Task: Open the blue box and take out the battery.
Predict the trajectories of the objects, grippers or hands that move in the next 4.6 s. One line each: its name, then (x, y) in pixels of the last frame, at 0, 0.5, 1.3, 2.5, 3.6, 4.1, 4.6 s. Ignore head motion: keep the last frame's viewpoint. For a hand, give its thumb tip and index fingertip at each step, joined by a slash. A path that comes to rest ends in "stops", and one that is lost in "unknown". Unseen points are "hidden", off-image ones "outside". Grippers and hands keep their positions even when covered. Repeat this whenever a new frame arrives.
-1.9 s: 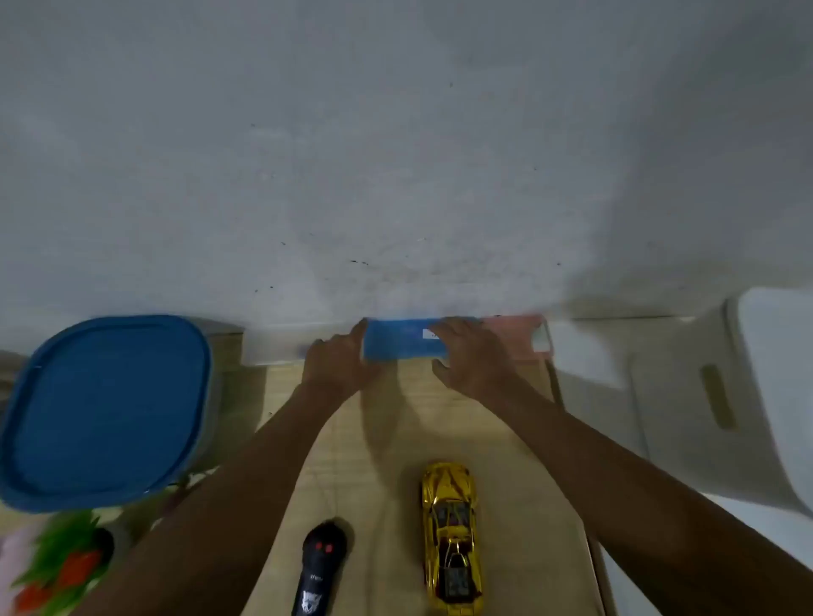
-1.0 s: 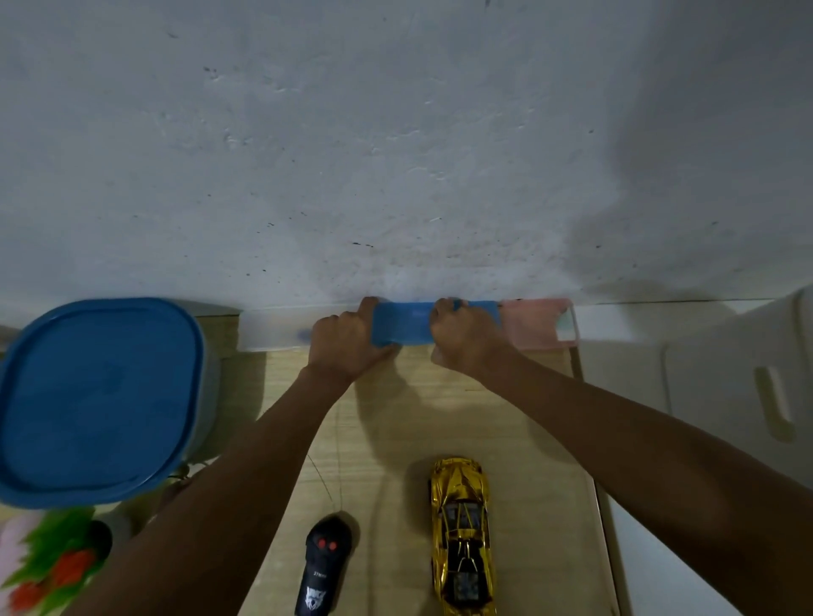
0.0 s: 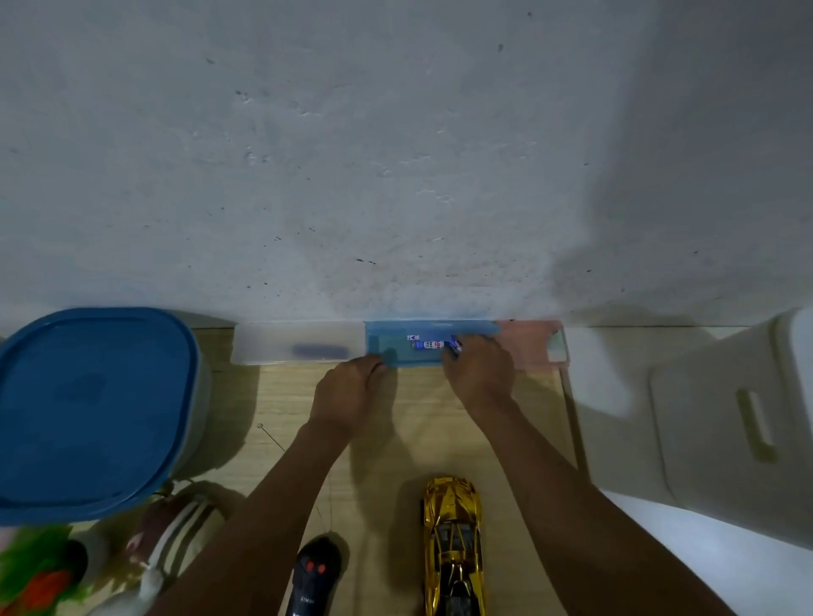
pair of blue batteries: (429, 343) (422, 339) (417, 357) (449, 390) (453, 372) stops
left hand: (381, 361)/(382, 360) (380, 361)/(384, 364) (379, 365)/(383, 367) (377, 363)/(378, 368) (379, 365)/(376, 360) (384, 364)/(375, 341) (382, 354)/(375, 343)
right hand: (451, 341)/(458, 349) (440, 343)/(437, 338) (415, 356)/(411, 351) (455, 395)/(447, 376) (445, 359)/(449, 331) (451, 359)/(447, 334) (457, 364)/(462, 336)

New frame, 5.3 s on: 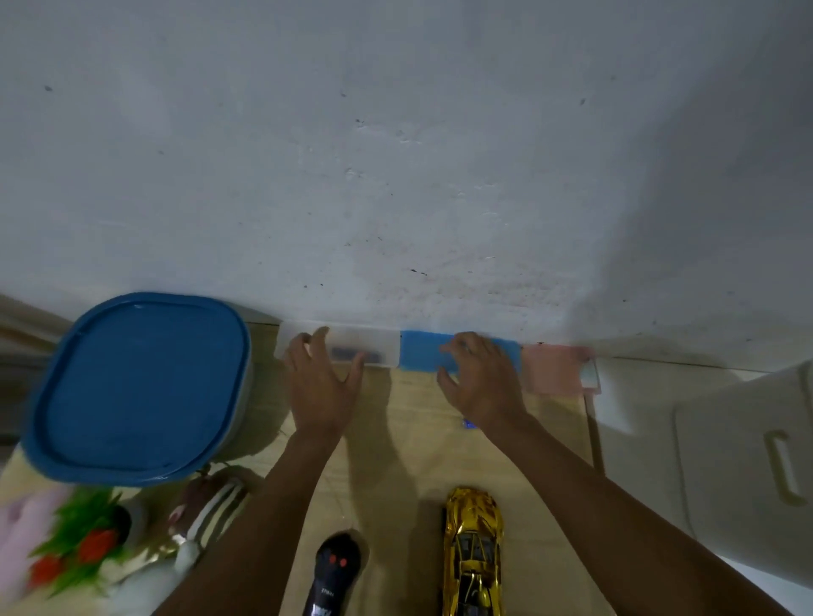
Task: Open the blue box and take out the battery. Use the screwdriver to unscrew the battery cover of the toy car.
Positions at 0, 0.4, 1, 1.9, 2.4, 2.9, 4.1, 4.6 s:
black-handled screwdriver: (354, 356) (354, 356) (354, 356) (354, 356) (354, 356) (346, 365) (543, 511) (525, 508)
left hand: (365, 353)/(325, 330) (322, 361)/(292, 350) (320, 358)/(286, 347) (319, 361)/(304, 353) (318, 367)/(303, 364) (317, 370)/(302, 364) (511, 581)/(445, 496) (505, 594)/(435, 495)
right hand: (443, 370)/(447, 353) (348, 365)/(343, 339) (336, 356)/(341, 338) (347, 320)/(357, 320) (346, 330)/(357, 329) (337, 364)/(343, 355) (531, 539)/(529, 566) (523, 556)/(509, 556)

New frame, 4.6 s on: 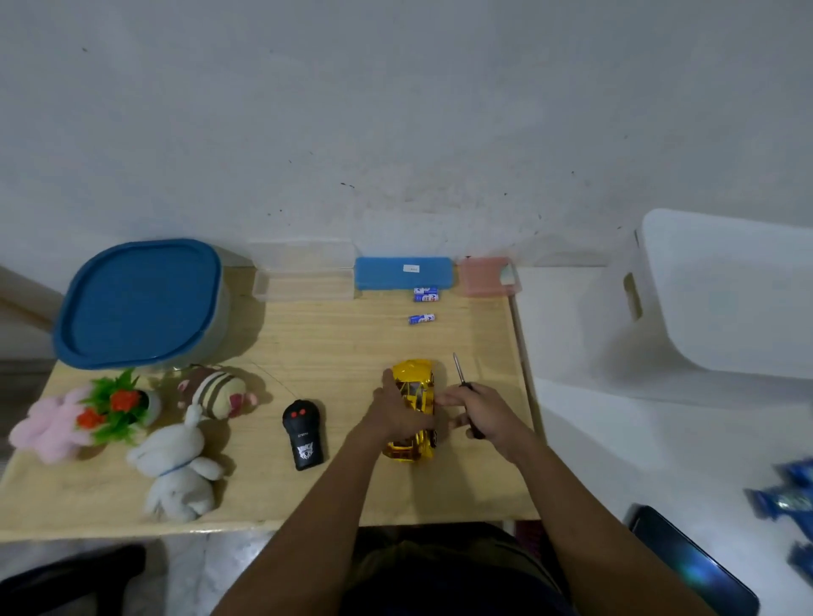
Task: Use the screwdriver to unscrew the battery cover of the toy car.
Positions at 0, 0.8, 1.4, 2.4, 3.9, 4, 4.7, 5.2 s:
black-handled screwdriver: (464, 380) (381, 333) (330, 319) (345, 309) (351, 302) (344, 301) (338, 294) (320, 286)
gold toy car: (412, 409) (351, 346) (332, 361) (298, 317) (315, 324) (314, 323) (297, 321) (293, 324)
black battery cover: hidden (355, 348) (331, 364) (301, 317) (322, 326) (321, 325) (303, 323) (299, 324)
left hand: (440, 421)/(389, 372) (338, 338)/(362, 346) (324, 337)/(345, 345) (290, 308)/(310, 305) (312, 317)/(326, 307) (311, 317)/(324, 307) (294, 312)/(303, 303) (287, 317)/(303, 303)
right hand: (450, 390)/(443, 397) (361, 342)/(359, 323) (323, 326)/(311, 328) (347, 304)/(342, 313) (344, 302)/(364, 296) (342, 299)/(354, 292) (336, 302)/(358, 296) (324, 282)/(329, 280)

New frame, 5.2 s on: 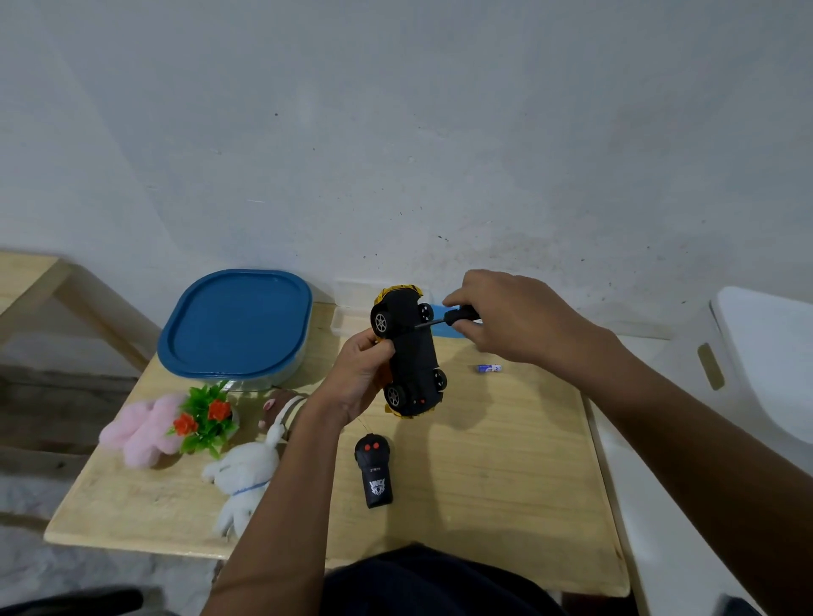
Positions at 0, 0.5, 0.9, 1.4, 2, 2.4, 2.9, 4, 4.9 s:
black-handled screwdriver: (451, 316) (452, 314) (451, 315) (452, 319) (453, 319) (456, 319) (457, 318) (473, 321) (493, 326)
gold toy car: (408, 351) (407, 349) (406, 348) (404, 348) (407, 349) (409, 351) (410, 350) (409, 360) (414, 366)
black battery cover: (413, 352) (411, 352) (411, 350) (408, 349) (412, 351) (416, 351) (417, 351) (414, 357) (460, 342)
left hand: (406, 344)/(417, 333) (402, 342)/(416, 332) (399, 340)/(413, 334) (396, 341)/(411, 331) (401, 340)/(414, 333) (402, 341)/(417, 334) (404, 343)/(417, 334) (404, 348)/(421, 345) (402, 352)/(417, 350)
right hand: (452, 314)/(449, 313) (449, 304)/(438, 305) (448, 301)/(476, 321) (446, 313)/(462, 333) (450, 317)/(446, 310) (449, 314)/(456, 321) (451, 311)/(456, 318) (459, 337)/(467, 327) (477, 341)/(473, 348)

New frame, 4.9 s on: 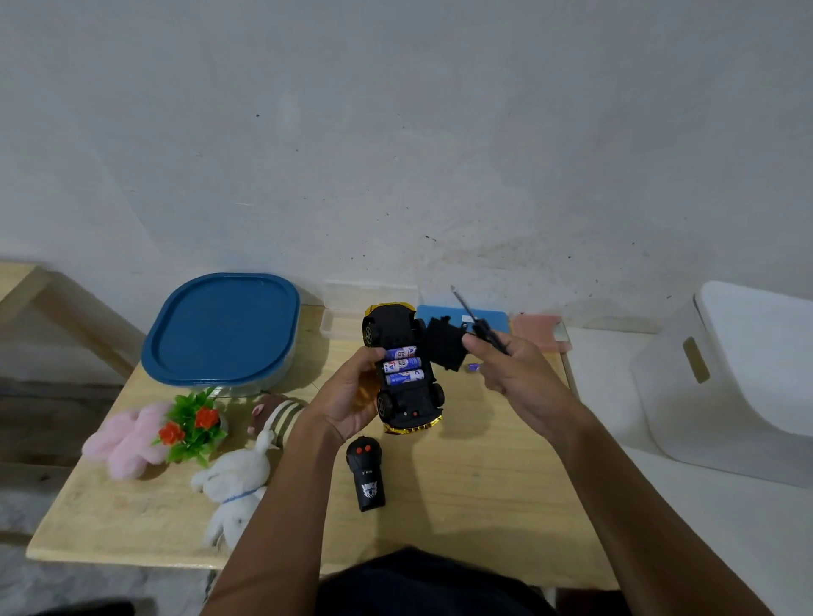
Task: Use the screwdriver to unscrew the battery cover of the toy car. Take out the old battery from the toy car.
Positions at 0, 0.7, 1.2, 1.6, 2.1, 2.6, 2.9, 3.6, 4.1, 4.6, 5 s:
black-handled screwdriver: (480, 325) (493, 420) (504, 429) hidden hidden hidden hidden hidden hidden hidden hidden
black battery cover: (443, 344) (481, 426) (475, 439) stops
blue and white AA battery: (400, 353) (401, 365) (407, 366) (409, 364) (417, 361) (420, 361) (420, 363) (424, 358) (453, 371) (439, 365) (441, 369)
blue and white AA battery: (403, 365) (402, 376) (407, 377) (409, 376) (413, 374) (416, 374) (417, 375) (415, 374) (411, 367) (423, 370) (420, 374)
blue and white AA battery: (405, 377) (402, 388) (407, 389) (410, 388) (414, 386) (417, 385) (419, 387) (418, 386) (409, 380) (415, 381) (419, 382)
left hand: (390, 354)/(406, 351) (388, 361)/(411, 359) (395, 362)/(417, 361) (392, 358)/(418, 358) (402, 365)/(426, 359) (413, 362)/(422, 358) (413, 362)/(424, 359) (404, 357)/(420, 353) (396, 354)/(416, 352) (404, 358)/(424, 359) (405, 358)/(427, 360)
right hand: (465, 340)/(461, 348) (487, 424)/(487, 436) (497, 431)/(505, 437) (487, 378)/(488, 370) (429, 361)/(432, 352) (430, 358)/(431, 354) (429, 355)/(431, 358) (421, 354)/(427, 352) (425, 364)/(421, 352) (403, 374)/(411, 364) (411, 379)/(415, 372)

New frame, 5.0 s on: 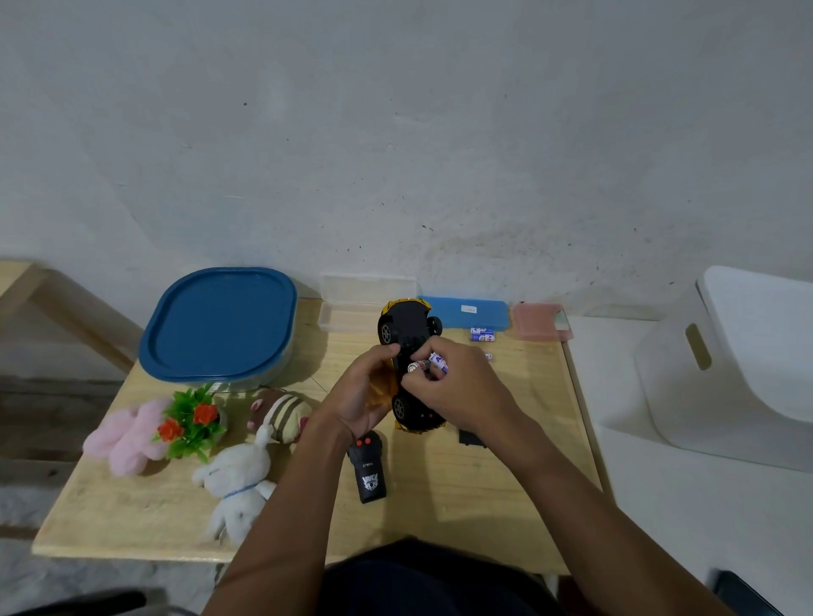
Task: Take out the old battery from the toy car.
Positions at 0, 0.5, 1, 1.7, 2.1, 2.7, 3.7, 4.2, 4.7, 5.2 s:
gold toy car: (412, 365) (418, 364) (406, 358) (403, 352) (405, 345) (405, 343) (403, 345) (406, 348) (419, 382) (441, 421)
blue and white AA battery: (438, 362) (451, 351) (472, 348) (447, 362) (442, 362) (450, 361) (464, 365) (445, 357) (474, 371) (496, 395)
blue and white AA battery: (417, 367) (431, 337) (472, 354) (450, 367) (445, 367) (451, 366) (465, 370) (448, 362) (474, 379) (491, 401)
blue and white AA battery: (417, 374) (422, 375) (411, 368) (413, 364) (414, 359) (417, 356) (418, 355) (419, 350) (474, 362) (505, 378)
left hand: (402, 351)/(424, 352) (404, 344)/(420, 346) (388, 338)/(408, 338) (395, 341)/(413, 334) (398, 334)/(417, 327) (400, 335)/(415, 324) (388, 332)/(413, 329) (396, 335)/(421, 335) (404, 356)/(426, 360) (429, 390)/(432, 405)
right hand: (408, 372)/(412, 365) (423, 337)/(423, 345) (445, 350)/(444, 360) (426, 355)/(427, 359) (422, 350)/(422, 348) (429, 354)/(424, 348) (429, 356)/(431, 340) (413, 346)/(414, 342) (470, 335)/(463, 356) (485, 371)/(481, 371)

